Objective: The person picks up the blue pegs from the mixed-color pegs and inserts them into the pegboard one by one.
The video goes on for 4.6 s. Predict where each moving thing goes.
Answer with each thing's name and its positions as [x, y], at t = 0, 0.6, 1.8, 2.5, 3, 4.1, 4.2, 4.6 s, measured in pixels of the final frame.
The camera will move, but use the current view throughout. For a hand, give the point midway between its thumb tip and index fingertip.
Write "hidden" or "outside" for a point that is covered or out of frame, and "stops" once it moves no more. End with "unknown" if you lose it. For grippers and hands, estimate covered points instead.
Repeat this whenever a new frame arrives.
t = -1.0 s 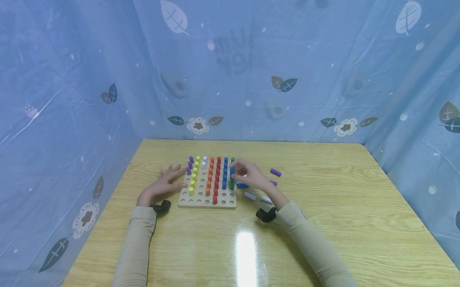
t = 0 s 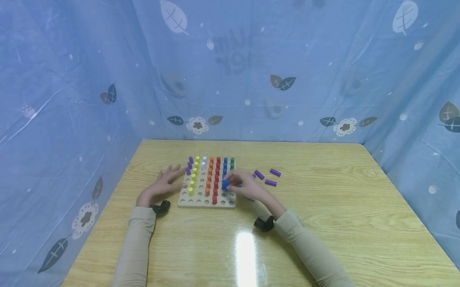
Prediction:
blue peg: [226, 183] [224, 189] [223, 192] stops
right hand: [226, 186] [224, 190] [222, 192] [227, 187] [235, 181] [240, 186] stops

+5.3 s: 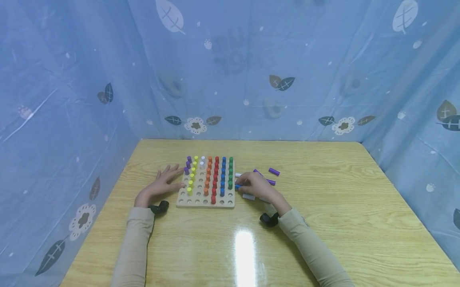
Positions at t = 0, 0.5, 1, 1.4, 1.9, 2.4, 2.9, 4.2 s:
blue peg: [238, 187] [235, 184] [232, 185] [228, 188] [224, 193] [223, 198] stops
right hand: [238, 188] [236, 186] [232, 186] [229, 191] [226, 196] [224, 199] [223, 200] [242, 185]

